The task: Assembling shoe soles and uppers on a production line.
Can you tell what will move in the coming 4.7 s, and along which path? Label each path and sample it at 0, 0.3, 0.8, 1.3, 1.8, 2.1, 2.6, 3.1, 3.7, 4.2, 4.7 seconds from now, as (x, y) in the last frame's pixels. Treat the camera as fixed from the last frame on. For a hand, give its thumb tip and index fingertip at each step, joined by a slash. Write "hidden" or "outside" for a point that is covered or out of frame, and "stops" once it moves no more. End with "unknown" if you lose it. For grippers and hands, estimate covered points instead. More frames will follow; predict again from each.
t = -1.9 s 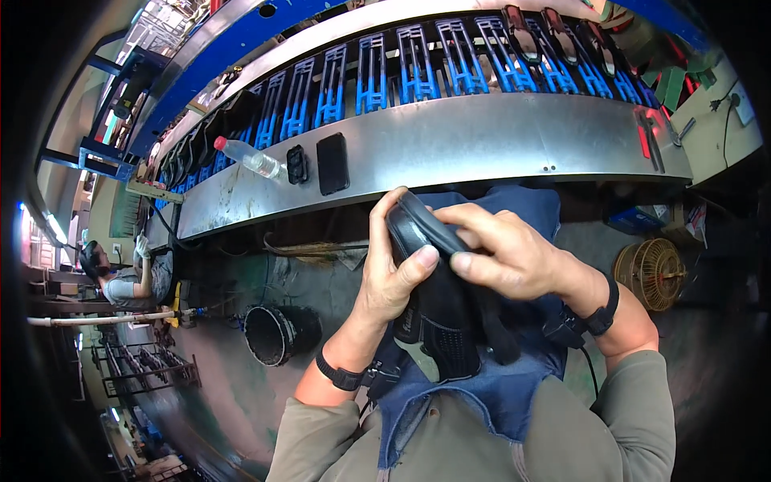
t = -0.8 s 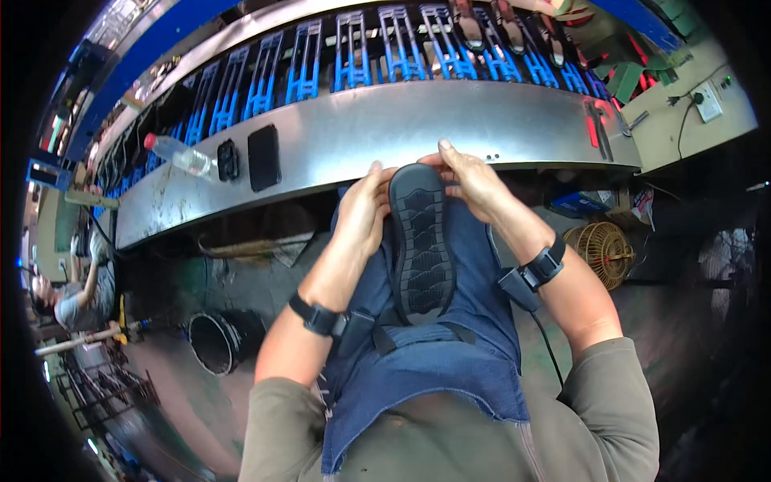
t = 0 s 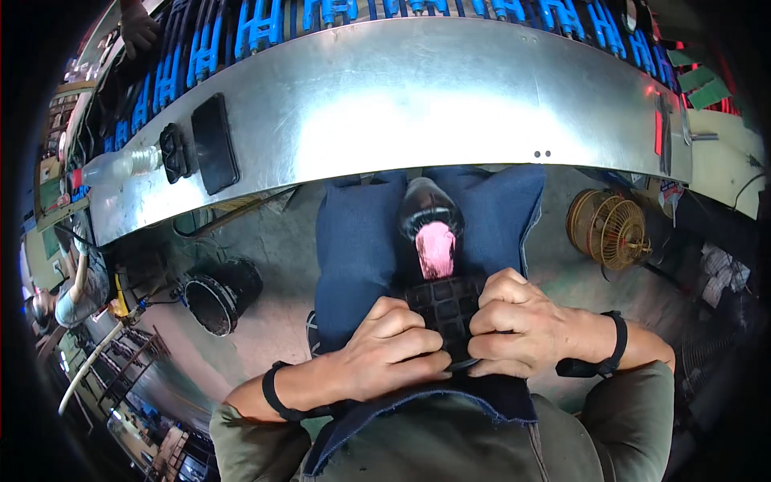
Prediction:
black shoe with sole on green last: (436, 265) (440, 241) (455, 287) outside (380, 315) (487, 326) (299, 44) (259, 34) (206, 26) stops
black shoe upper on green last: outside outside outside outside outside outside outside outside (611, 124) outside (518, 408)
black rubber sole: hidden hidden hidden hidden hidden hidden hidden hidden hidden (352, 286) (306, 387)
left hand: (440, 374)/(446, 357) (438, 279)/(426, 248) (439, 308)/(437, 272) outside (315, 280)/(359, 237) (439, 347)/(446, 296) (293, 26)/(272, 32) unknown
right hand: (475, 374)/(478, 348) (452, 271)/(465, 229) (469, 282)/(455, 232) outside (447, 368)/(456, 322) (576, 323)/(551, 295) outside outside (535, 147)/(572, 115) (562, 317)/(557, 286) (540, 305)/(494, 302)

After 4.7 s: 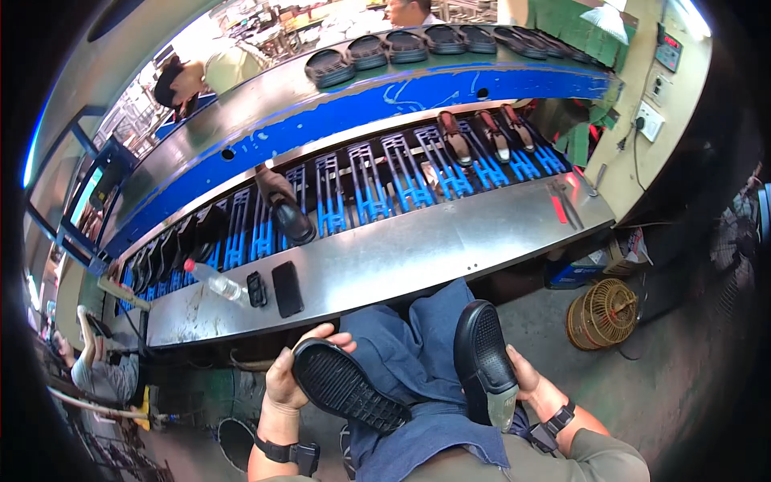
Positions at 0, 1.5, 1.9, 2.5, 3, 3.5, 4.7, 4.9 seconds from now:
black shoe upper on green last: (485, 364) (430, 391) (435, 397) (437, 373) (463, 352) (468, 354) (365, 370) (354, 392)
black rubber sole: (347, 386) (399, 382) (406, 392) (414, 371) (431, 349) (429, 346) (376, 329) (378, 366)
left hand: (292, 353)/(331, 328) (381, 371)/(418, 354) (389, 385)/(421, 362) (439, 398)/(404, 338) (450, 393)/(429, 315) (433, 362)/(436, 315) (325, 343)/(354, 321) (313, 370)/(357, 336)
right hand: (505, 342)/(474, 354) (466, 383)/(434, 391) (466, 388)/(441, 401) (477, 374)/(439, 384) (492, 340)/(441, 347) (493, 342)/(447, 348) (398, 406)/(399, 358) (382, 388)/(370, 337)

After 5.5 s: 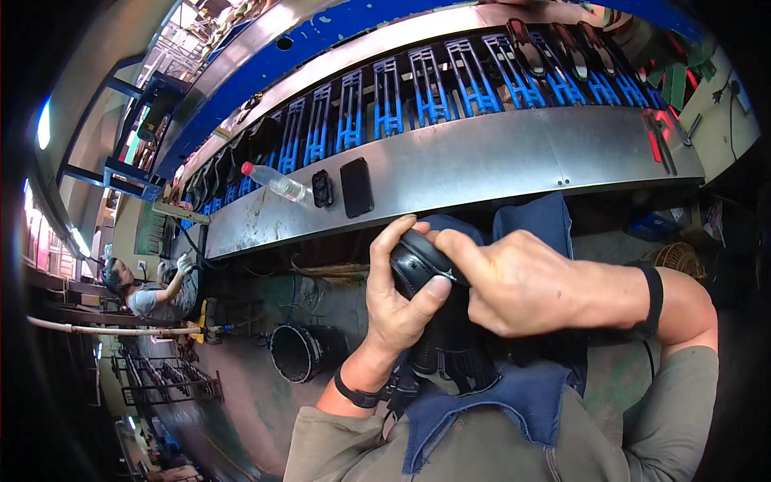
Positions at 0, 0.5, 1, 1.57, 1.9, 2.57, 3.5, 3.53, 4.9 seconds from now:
black shoe upper on green last: (446, 325) (454, 324) (461, 284) (485, 267) (490, 247) (488, 185) (477, 224) (469, 228) (477, 260)
black rubber sole: (452, 271) (461, 289) (483, 261) (488, 266) (492, 321) (494, 223) (486, 336) (479, 340) (487, 261)
left hand: (451, 285)/(410, 216) (444, 267)/(421, 217) (430, 216)/(459, 220) (463, 181)/(485, 191) (456, 381)/(463, 374) (488, 233)/(481, 219) (429, 291)/(441, 204) (403, 255)/(409, 187) (463, 238)/(452, 222)
right hand: (486, 289)/(449, 241) (468, 303)/(455, 252) (500, 334)/(472, 312) (500, 182)/(488, 194) (510, 369)/(512, 361) (495, 229)/(505, 210) (570, 243)/(501, 180) (568, 203)/(511, 152) (492, 272)/(504, 236)

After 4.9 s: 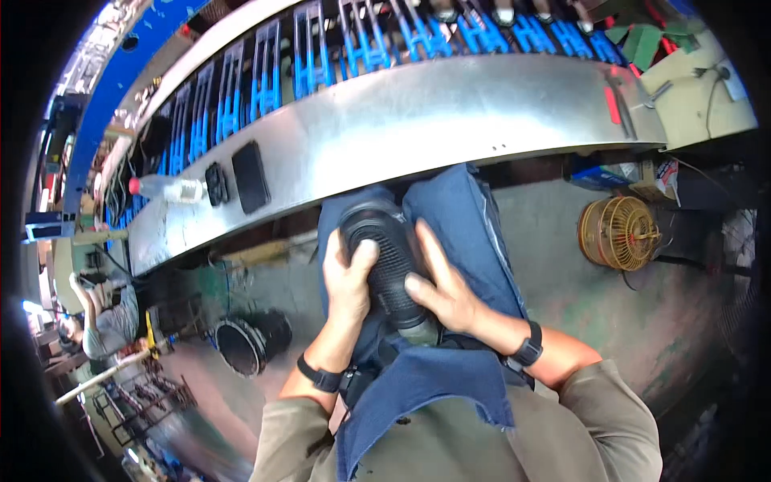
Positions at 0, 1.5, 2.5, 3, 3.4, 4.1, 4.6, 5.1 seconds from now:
black shoe upper on green last: (388, 271) (421, 159) (213, 91) stops
black rubber sole: (404, 259) (457, 150) (229, 102) stops
black shoe upper on green last: (443, 7) (443, 7) (456, 70) (478, 97) (507, 275) (459, 295) (470, 282) (436, 365)
black rubber sole: hidden outside hidden (231, 8) (351, 275) (343, 315) (348, 335) (356, 338)
left hand: (368, 241)/(355, 216) (415, 159)/(398, 148) unknown

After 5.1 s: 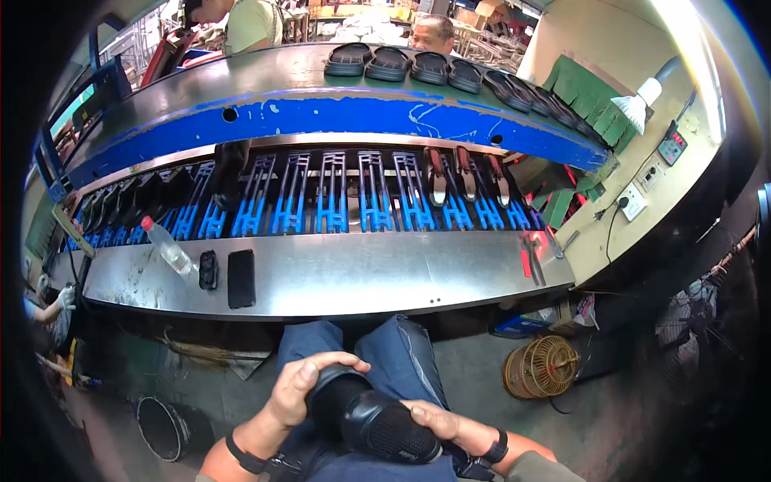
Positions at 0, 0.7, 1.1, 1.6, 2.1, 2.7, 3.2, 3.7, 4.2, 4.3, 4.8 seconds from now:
black shoe upper on green last: (393, 429) (368, 422) (373, 421) (375, 421) (377, 423) (385, 416) (419, 404) (437, 403) (430, 408) (430, 409) (328, 390)
black rubber sole: (337, 398) (341, 399) (345, 398) (349, 403) (350, 418) (353, 398) (376, 379) (391, 363) (392, 377) (393, 378) (341, 337)
left hand: (307, 361)/(355, 361) (316, 371)/(360, 368) (327, 386)/(366, 372) (334, 391)/(372, 377) (334, 404)/(368, 383) (375, 419)/(364, 366) (402, 410)/(367, 348) (393, 404)/(392, 342) (388, 402)/(395, 351) (387, 404)/(395, 351) (305, 353)/(317, 327)
right hand: (411, 406)/(376, 405) (409, 411)/(372, 411) (409, 410)/(383, 415) (408, 411)/(391, 420) (408, 419)/(383, 421) (412, 400)/(391, 416) (437, 380)/(395, 385) (451, 373)/(403, 367) (440, 378)/(404, 370) (439, 377)/(403, 368) (338, 407)/(353, 356)

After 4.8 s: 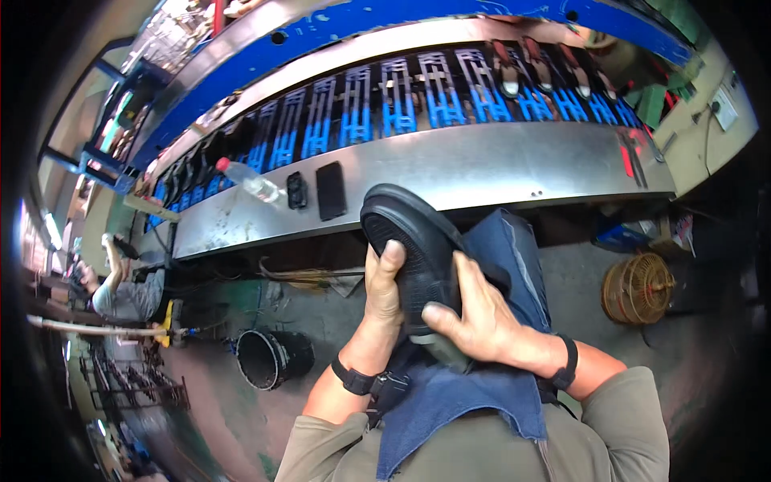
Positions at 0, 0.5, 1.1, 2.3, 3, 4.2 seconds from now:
black shoe upper on green last: (416, 283) (407, 328) (434, 331) (463, 268) (471, 227) (463, 294)
black rubber sole: (440, 235) (435, 299) (457, 302) (464, 268) (476, 271) (456, 305)
left hand: (396, 249)/(412, 223) (370, 298)/(412, 246) (422, 280)/(402, 221) (439, 191)/(459, 201) (467, 311)/(473, 294) (458, 257)/(463, 227)
right hand: (432, 312)/(452, 254) (418, 309)/(402, 231) (454, 297)/(429, 247) (482, 190)/(467, 206) (497, 305)/(495, 279) (465, 260)/(451, 254)

